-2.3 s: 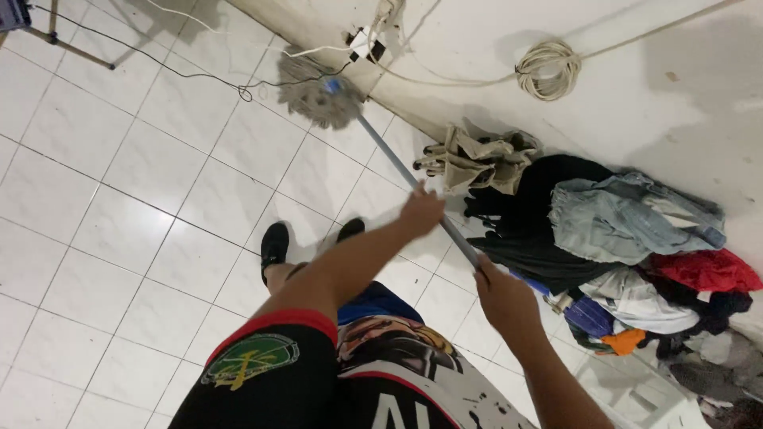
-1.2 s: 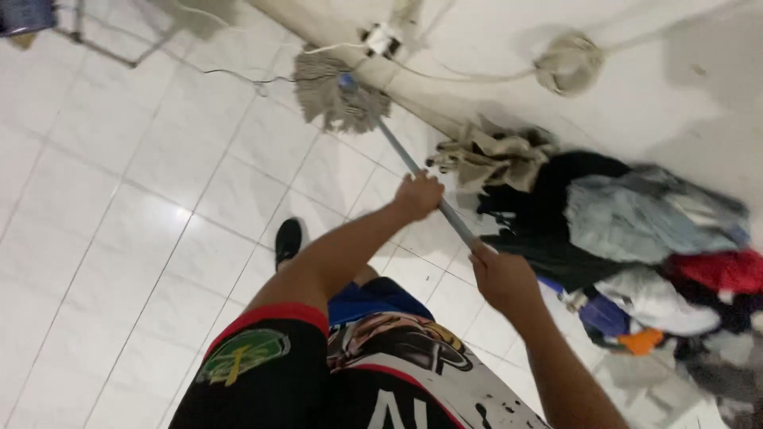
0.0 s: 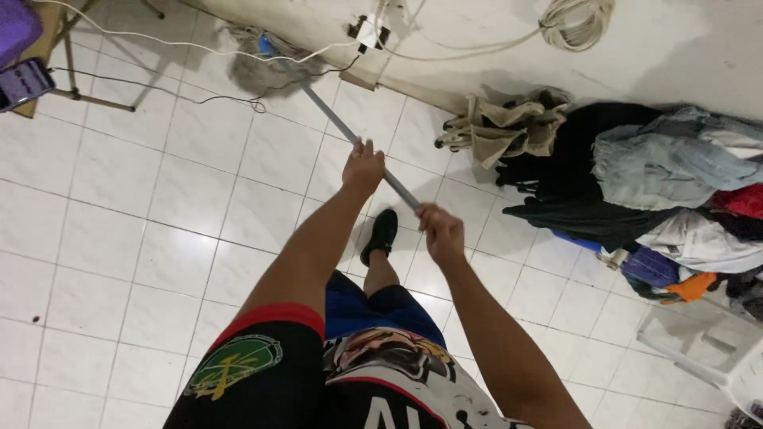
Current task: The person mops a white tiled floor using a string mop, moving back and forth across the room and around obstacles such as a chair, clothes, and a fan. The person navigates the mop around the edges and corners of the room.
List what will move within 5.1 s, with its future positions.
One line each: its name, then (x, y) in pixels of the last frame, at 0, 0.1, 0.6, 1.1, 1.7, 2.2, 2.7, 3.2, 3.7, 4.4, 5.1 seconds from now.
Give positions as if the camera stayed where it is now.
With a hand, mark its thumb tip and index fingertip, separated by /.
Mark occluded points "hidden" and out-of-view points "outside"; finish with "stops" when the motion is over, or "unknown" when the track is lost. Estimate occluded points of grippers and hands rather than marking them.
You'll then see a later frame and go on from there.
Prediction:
string mop with gray handle: (325, 110) (339, 109) (362, 123) (410, 174) (310, 209) (288, 253) (374, 294) (337, 331) (256, 366) (195, 392) (176, 408)
left hand: (376, 171)/(380, 153) (398, 168)/(397, 156) (416, 179)/(414, 179) (476, 254)/(467, 249) (386, 263)/(385, 251) (362, 279)/(359, 271) (426, 312)/(427, 300) (402, 341)/(399, 330) (329, 360)/(325, 344) (282, 384)/(279, 375) (276, 396)/(269, 383)
right hand: (431, 212)/(425, 235) (456, 213)/(442, 213) (454, 237)/(462, 241) (541, 314)/(537, 342) (440, 328)/(428, 343) (391, 346)/(387, 362) outside outside outside outside outside

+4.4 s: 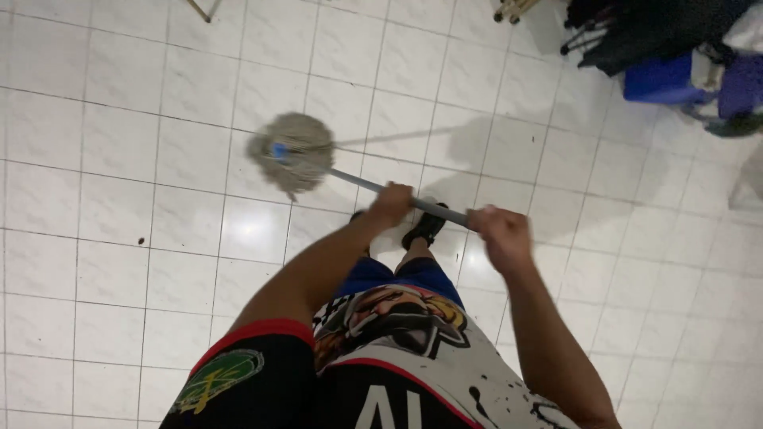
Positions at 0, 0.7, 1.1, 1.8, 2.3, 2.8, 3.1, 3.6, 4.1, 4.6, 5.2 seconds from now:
string mop with gray handle: (351, 179) (325, 217) (349, 201) (309, 218) (247, 223) (159, 231) (223, 189) (186, 158) (217, 112) (121, 89) (50, 88)
left hand: (411, 207)/(407, 201) (400, 236)/(390, 227) (421, 229)/(416, 224) (392, 245)/(386, 238) (346, 249)/(345, 242) (264, 240)/(260, 237) (323, 217)/(322, 210) (284, 179)/(282, 173) (316, 146)/(315, 142) (250, 132)/(242, 133) (190, 128)/(189, 127)
right hand: (486, 206)/(476, 230) (451, 258)/(443, 264) (478, 268)/(471, 296) (433, 278)/(423, 300) (326, 304)/(315, 312) (268, 247)/(261, 264) (323, 250)/(314, 289) (293, 180)/(285, 196) (315, 125)/(304, 158) (178, 113)/(175, 141) (104, 112)/(115, 131)

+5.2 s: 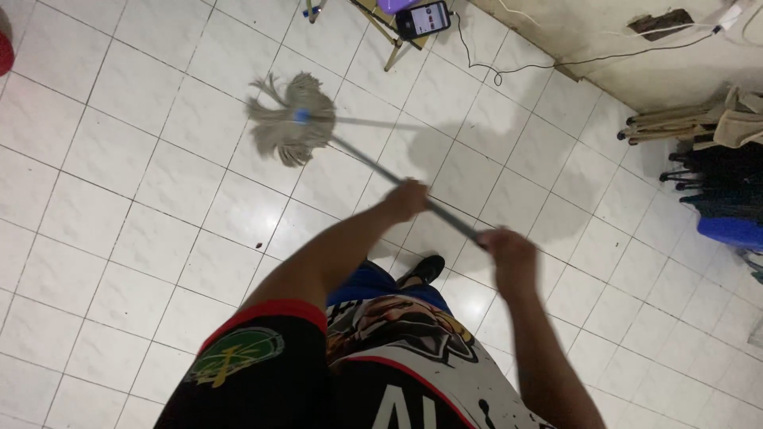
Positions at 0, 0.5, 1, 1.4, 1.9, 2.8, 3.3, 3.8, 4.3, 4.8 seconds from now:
string mop with gray handle: (364, 158) (349, 166) (407, 154) (397, 175) (415, 199) (530, 276) (587, 343) (635, 360) (652, 274) (683, 326)
left hand: (432, 204)/(425, 200) (415, 213)/(410, 210) (457, 199)/(449, 199) (448, 222)/(443, 222) (454, 241)/(449, 237) (511, 315)/(517, 308) (550, 388)/(548, 380) (578, 404)/(579, 397) (585, 317)/(587, 311) (609, 362)/(615, 358)
right hand: (490, 235)/(479, 244) (481, 230)/(476, 246) (514, 227)/(497, 258) (521, 270)/(508, 261) (540, 288)/(533, 294) (608, 403)/(597, 397) outside outside (680, 401)/(674, 393) outside

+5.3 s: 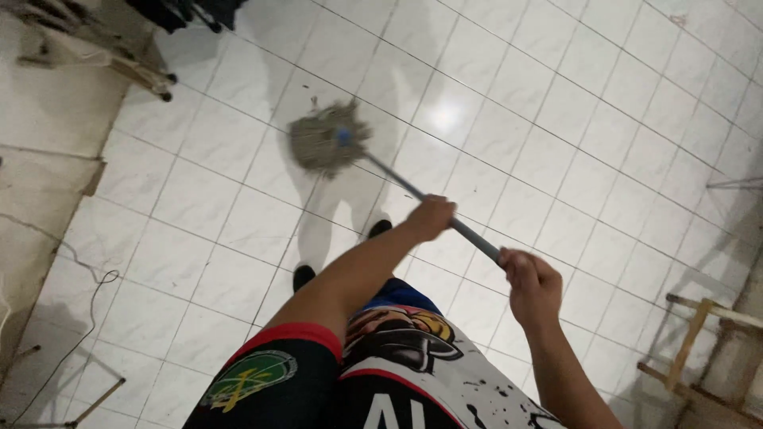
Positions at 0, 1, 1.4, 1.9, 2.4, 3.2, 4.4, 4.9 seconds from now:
string mop with gray handle: (396, 178) (483, 140) (485, 77) (423, 58) (467, 30) (538, 27) (562, 20) outside
left hand: (453, 226)/(449, 216) (478, 197)/(479, 184) (430, 153)/(432, 149) (344, 108)/(350, 100) (396, 64)/(385, 68) (448, 74)/(431, 82) (474, 49)/(474, 35) outside
right hand: (518, 254)/(509, 277) (498, 251)/(506, 241) (440, 157)/(447, 131) (347, 110)/(359, 91) (379, 75)/(378, 73) (446, 75)/(447, 77) (477, 50)/(482, 47) (449, 5)/outside

